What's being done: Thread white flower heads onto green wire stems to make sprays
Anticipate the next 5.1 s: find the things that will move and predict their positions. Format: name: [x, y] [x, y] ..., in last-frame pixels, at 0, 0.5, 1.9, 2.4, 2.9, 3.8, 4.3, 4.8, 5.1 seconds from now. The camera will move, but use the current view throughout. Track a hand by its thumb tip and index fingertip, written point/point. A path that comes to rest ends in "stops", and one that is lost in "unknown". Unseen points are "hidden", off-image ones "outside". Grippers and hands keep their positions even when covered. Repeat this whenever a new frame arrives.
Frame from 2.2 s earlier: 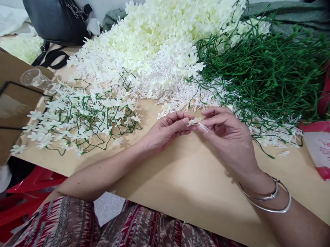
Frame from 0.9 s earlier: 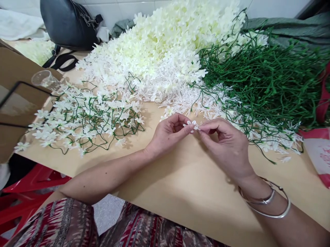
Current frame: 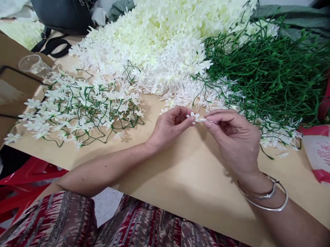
white flower head: [194, 118] [199, 120] [201, 120] [202, 120] [222, 110] [202, 121] [204, 120] [212, 115] [212, 115]
white flower head: hidden hidden hidden hidden hidden hidden [167, 122] [198, 131] [196, 129]
left hand: [202, 118]/[194, 117] [205, 120]/[200, 120] [205, 120]/[202, 120] [203, 123]/[201, 123] [180, 102]/[184, 94] [170, 108]/[169, 105] [172, 101]/[174, 103] [198, 131]/[195, 130] [201, 131]/[193, 132]
right hand: [204, 121]/[205, 122] [203, 121]/[200, 122] [201, 123]/[200, 124] [201, 122]/[204, 123] [216, 112]/[225, 108] [205, 122]/[206, 123] [204, 121]/[209, 119] [208, 116]/[215, 113] [209, 117]/[216, 112]

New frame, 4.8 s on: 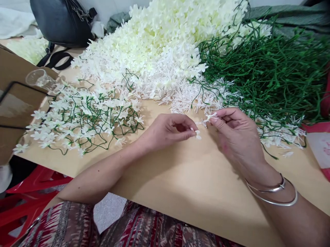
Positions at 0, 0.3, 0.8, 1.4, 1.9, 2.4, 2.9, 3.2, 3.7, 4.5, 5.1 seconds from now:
white flower head: [210, 117] [210, 117] [209, 117] [208, 117] [205, 118] [204, 118] [206, 118] [207, 117] [209, 120] [201, 126] [199, 136]
white flower head: [197, 134] [196, 132] [185, 114] [182, 129] [181, 140] [181, 140] [181, 140] [181, 140] [181, 140] [181, 140] hidden
green wire stem: hidden hidden hidden hidden hidden [179, 102] [183, 127] [182, 122] [177, 134] [179, 139] [185, 153]
left hand: [197, 134]/[194, 133] [200, 134]/[192, 135] [192, 110]/[180, 115] [187, 137]/[183, 137] [197, 92]/[194, 92] [201, 98]/[190, 94] [189, 114]/[188, 105] [194, 121]/[194, 116] [198, 119]/[193, 122] [203, 123]/[191, 127] [203, 128]/[192, 135]
right hand: [207, 119]/[213, 115] [208, 119]/[215, 114] [208, 118]/[214, 115] [206, 117]/[211, 115] [204, 118]/[206, 118] [204, 118]/[206, 118] [205, 118]/[208, 117] [205, 117]/[209, 117] [206, 120]/[214, 117] [198, 125]/[204, 125] [197, 135]/[202, 135]

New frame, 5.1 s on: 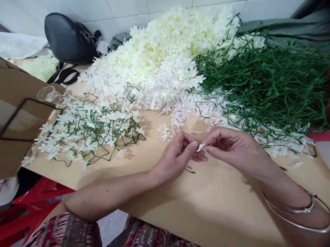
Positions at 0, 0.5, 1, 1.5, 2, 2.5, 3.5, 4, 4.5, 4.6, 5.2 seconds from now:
white flower head: [201, 148] [196, 144] [197, 140] [201, 139] [198, 139] [197, 139] [200, 141] [199, 141] [200, 143] [200, 144] [201, 140]
green wire stem: [187, 165] [184, 162] [181, 159] [180, 160] [181, 162] [182, 161] [182, 161] [183, 158] [182, 161] stops
left hand: [204, 140]/[194, 146] [198, 140]/[189, 142] [199, 139]/[192, 141] [200, 140]/[196, 143] [198, 140]/[195, 145] [196, 140]/[194, 146] [198, 140]/[196, 146] stops
right hand: [199, 146]/[204, 146] [197, 143]/[197, 144] [198, 140]/[198, 141] [198, 138]/[204, 137] [196, 140]/[203, 142] [196, 139]/[199, 144] [197, 140]/[201, 141] [198, 138]/[201, 140] [198, 140]/[201, 144] [198, 141]/[202, 144] [198, 140]/[202, 141]

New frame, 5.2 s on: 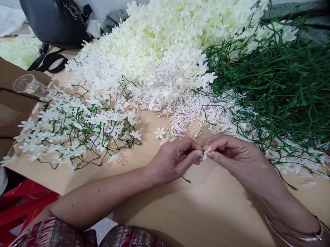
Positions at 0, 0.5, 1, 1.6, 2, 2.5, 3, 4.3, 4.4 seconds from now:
white flower head: [205, 153] [205, 152] [203, 152] [204, 153] [203, 153] [202, 147] stops
left hand: [205, 154]/[201, 158] [206, 153]/[199, 155] [204, 151]/[198, 154] [205, 152]/[199, 157] [206, 153]/[198, 157] [202, 146]/[193, 150] [204, 146]/[194, 150] [202, 148]/[195, 153] [201, 148]/[194, 153]
right hand: [202, 152]/[206, 154] [202, 151]/[206, 153] [202, 150]/[202, 152] [201, 152]/[203, 155] [199, 150]/[202, 154] [186, 210]/[162, 211] [177, 201]/[152, 203] unknown

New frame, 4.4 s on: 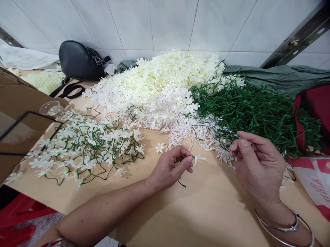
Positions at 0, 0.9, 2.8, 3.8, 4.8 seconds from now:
right hand: [233, 138]/[233, 131] [296, 133]/[322, 123] [262, 139]/[275, 124] [199, 160]/[198, 161] [197, 161]/[199, 164]

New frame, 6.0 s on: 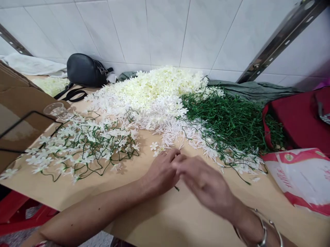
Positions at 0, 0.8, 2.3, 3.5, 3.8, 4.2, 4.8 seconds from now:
white flower head: hidden [182, 163] [183, 176] [183, 178] [181, 179] [175, 187] [177, 207]
green wire stem: [176, 187] [178, 168] [171, 169] [172, 171] [171, 171] [167, 178] [169, 198]
white plastic stamen: hidden hidden [181, 154] [187, 158] [181, 157] [181, 159] [182, 173]
left hand: [184, 168]/[186, 163] [189, 196]/[188, 197] [180, 154]/[178, 155] [183, 159]/[181, 159] [182, 158]/[179, 156] [184, 159]/[177, 157] [184, 174]/[185, 173]
right hand: [183, 179]/[172, 168] [191, 136]/[188, 137] [186, 156]/[183, 160] [184, 159]/[182, 159] [182, 157]/[182, 161] [181, 159]/[183, 165] [190, 147]/[193, 150]

